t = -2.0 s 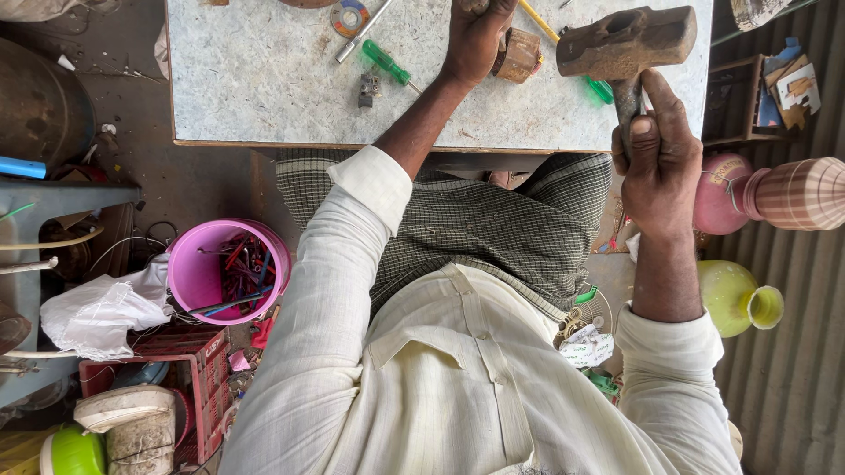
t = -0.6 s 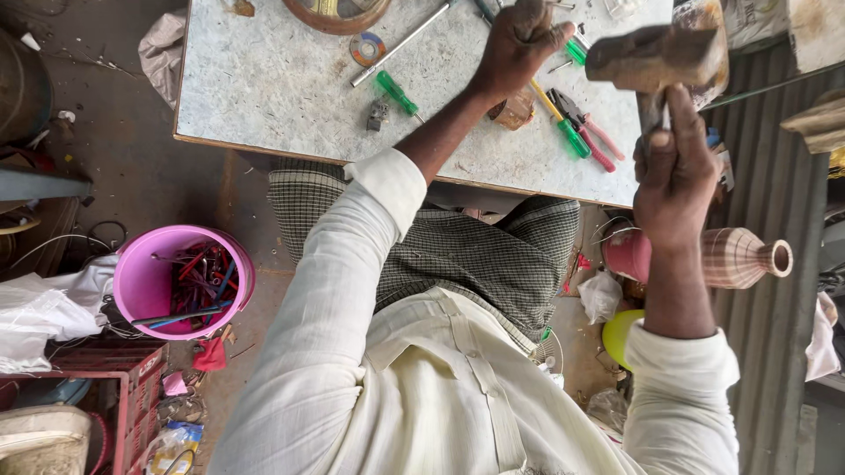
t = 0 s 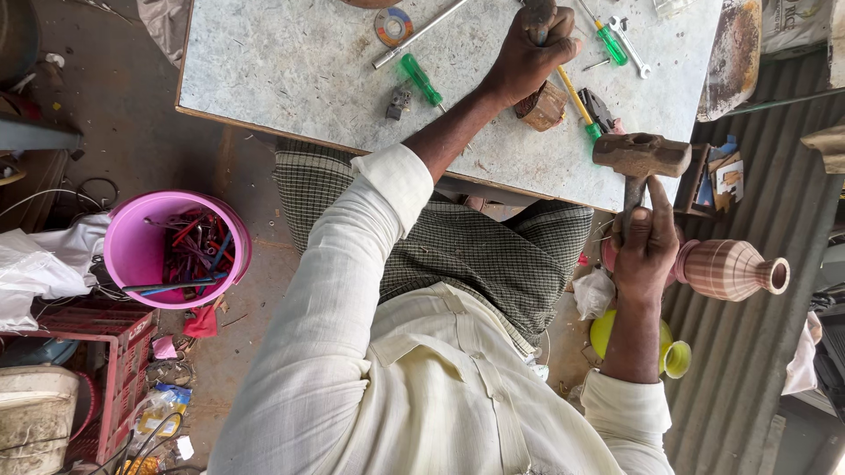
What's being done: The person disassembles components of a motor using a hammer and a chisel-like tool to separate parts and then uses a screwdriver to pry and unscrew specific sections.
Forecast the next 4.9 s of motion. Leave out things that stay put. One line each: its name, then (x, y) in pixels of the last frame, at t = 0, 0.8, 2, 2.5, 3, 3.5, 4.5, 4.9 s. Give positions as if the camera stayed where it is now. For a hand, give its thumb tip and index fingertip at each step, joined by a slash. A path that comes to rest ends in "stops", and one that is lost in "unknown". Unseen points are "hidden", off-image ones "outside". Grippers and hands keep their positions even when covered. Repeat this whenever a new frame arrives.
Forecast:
small sledgehammer with metal handle: (638, 172) (653, 28) (579, 166) (614, 164) stops
steel chisel: (539, 20) hidden (394, 160) (388, 178) (403, 174) (462, 119) (465, 110) (466, 101)
motor stator with copper windings: (540, 106) (540, 106) (540, 106) (546, 96) (516, 96) (521, 92) (535, 85) (534, 91)
left hand: (577, 45)/(535, 42) (601, 48)/(583, 51) (430, 153)/(398, 167) (423, 172)/(387, 184) (439, 167)/(404, 179) (490, 107)/(466, 126) (495, 102)/(467, 119) (491, 89)/(475, 112)
right hand: (639, 209)/(651, 179) (708, 75)/(691, 31) (578, 167)/(583, 154) (533, 131)/(557, 83) (514, 146)/(522, 92) (518, 144)/(524, 90) (520, 136)/(530, 83) (527, 140)/(532, 82)

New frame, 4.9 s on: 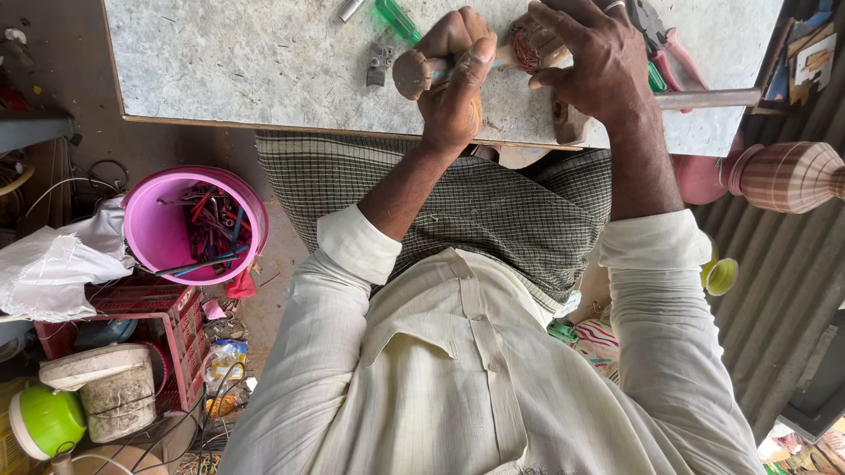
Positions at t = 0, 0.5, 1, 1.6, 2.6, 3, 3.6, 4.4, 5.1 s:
steel chisel: (452, 66) (468, 43) (459, 33) (468, 29) (465, 14) (469, 14) (446, 33) (454, 33) (470, 40)
motor stator with copper windings: (539, 42) (539, 37) (541, 35) (543, 39) (567, 52) (568, 57) (579, 58) (588, 55) (603, 58)
left hand: (481, 46)/(465, 77) (494, 24)/(482, 54) outside/(467, 42) outside/(480, 43) outside outside outside/(434, 35) (426, 20)/(444, 35) (462, 28)/(476, 37)
right hand: (539, 85)/(540, 11) (534, 85)/(541, 14) (533, 86)/(537, 12) (529, 85)/(541, 32) (526, 75)/(526, 3) (519, 81)/(524, 9) (514, 78)/(524, 8) (514, 79)/(523, 11) (506, 86)/(519, 23)

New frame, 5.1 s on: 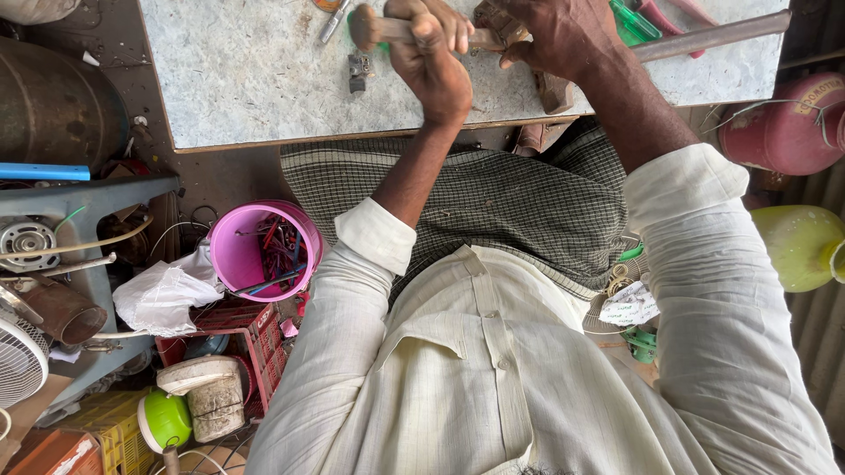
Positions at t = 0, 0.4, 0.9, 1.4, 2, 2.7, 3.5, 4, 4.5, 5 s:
small sledgehammer with metal handle: (647, 51) (647, 51) (619, 61) (613, 71) (576, 48) (613, 9) (707, 12) (649, 91) (649, 46) (656, 51)
steel chisel: (429, 34) (438, 39) (451, 36) (434, 15) (428, 10) outside outside (419, 12) (405, 81) (397, 96)
motor stator with copper windings: (502, 21) (523, 37) (523, 37) (523, 37) (523, 37) (523, 37) (523, 37) (523, 37) (523, 37) (555, 37)
left hand: (415, 26)/(438, 30) (447, 38)/(449, 40) (464, 29)/(468, 36) (440, 5)/(449, 11) outside (488, 1)/(494, 3) outside (446, 20)/(451, 24) (427, 74)/(428, 77) (418, 91)/(421, 97)

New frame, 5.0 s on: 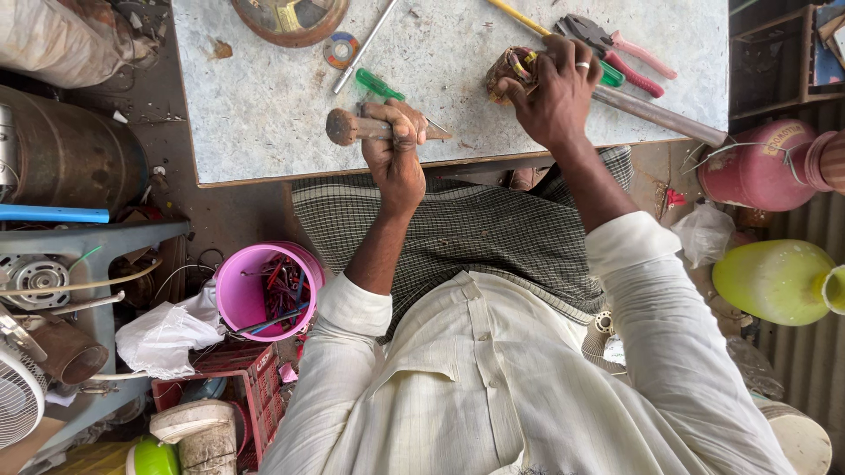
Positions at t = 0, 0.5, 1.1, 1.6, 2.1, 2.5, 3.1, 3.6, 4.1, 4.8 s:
small sledgehammer with metal handle: (618, 100) (618, 100) (618, 100) (618, 100) (618, 100) (618, 100) (595, 82) (603, 70) (628, 80) (756, 47)
steel chisel: (387, 129) (368, 148) (371, 146) (415, 120) (451, 134) (464, 92) (444, 59) (510, 90) (521, 69) (439, 49)
motor stator with copper windings: (512, 75) (469, 97) (476, 107) (484, 106) (492, 102) (494, 79) (468, 87) stops
left hand: (405, 125)/(408, 131) (387, 143)/(386, 145) (391, 143)/(392, 145) (432, 115)/(433, 122) (473, 136)/(471, 139) (493, 104)/(489, 100) (465, 77)/(462, 91) (524, 93)/(504, 95) (526, 74)/(512, 83) (482, 46)/(460, 78)
right hand: (499, 88)/(533, 64) (478, 137)/(487, 78) (476, 154)/(484, 102) (474, 141)/(497, 82) (474, 135)/(493, 81) (474, 114)/(481, 60) (586, 108)/(603, 82) (625, 94)/(623, 97) (692, 117)/(719, 121) (807, 121)/(776, 122)

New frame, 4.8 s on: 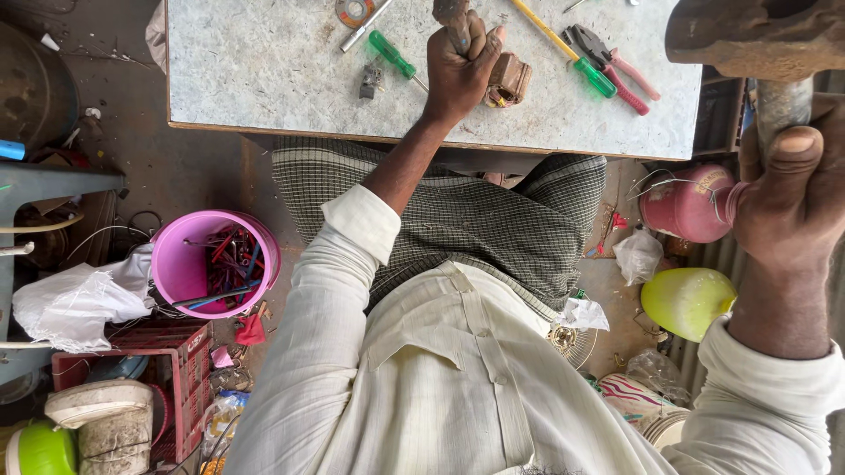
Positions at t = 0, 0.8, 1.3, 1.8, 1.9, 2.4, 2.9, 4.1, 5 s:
small sledgehammer with metal handle: (776, 66) (682, 73) (611, 33) (743, 70) (735, 80) (803, 72) (665, 40) (586, 118) (609, 108)
steel chisel: (457, 26) (485, 55) (498, 60) (486, 26) (486, 24) (504, 52) (514, 43) hidden outside
motor stator with copper windings: (507, 80) (507, 80) (507, 80) (507, 80) (507, 80) (507, 80) (507, 80) (507, 80) (517, 97)
left hand: (501, 32)/(473, 60) (522, 52)/(495, 82) (541, 52)/(537, 48) (532, 34)/(505, 63) (532, 33)/(503, 62) (536, 47)/(509, 73) (534, 53)/(524, 60) unknown
right hand: (799, 148)/(766, 148) (706, 130)/(704, 135) (658, 67)/(695, 78) (751, 152)/(713, 169) (746, 158)/(709, 173) (799, 160)/(764, 171) (667, 104)/(677, 130) (581, 127)/(602, 123) (512, 128)/(552, 100)

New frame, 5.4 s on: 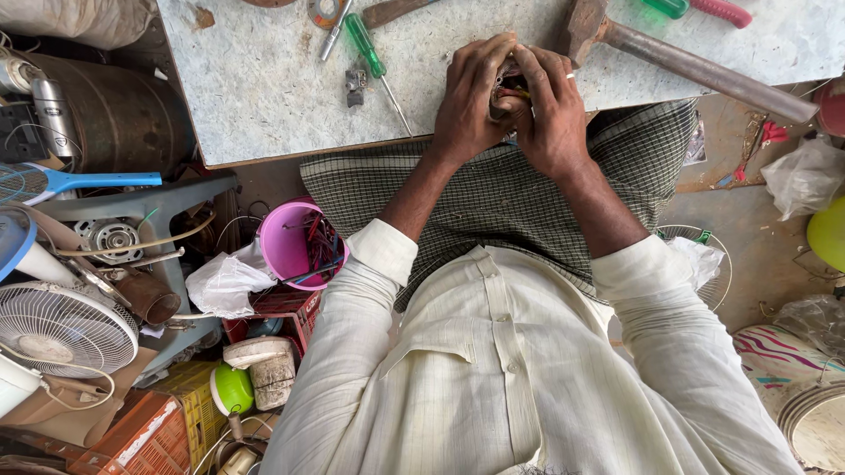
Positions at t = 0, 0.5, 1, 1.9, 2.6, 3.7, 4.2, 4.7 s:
motor stator with copper windings: (511, 87) (515, 86) (515, 88) (520, 83) (504, 78) (473, 60) stops
left hand: (525, 103)/(509, 41) (529, 103)/(508, 44) (526, 105)/(509, 46) (530, 105)/(511, 45) (497, 109)/(501, 40) unknown
right hand: (501, 95)/(518, 47) (507, 88)/(520, 49) (519, 85)/(523, 52) (526, 75)/(523, 50) (600, 65)/(599, 34) (555, 123)/(571, 102) (550, 126)/(566, 104) (631, 8)/(624, 8)

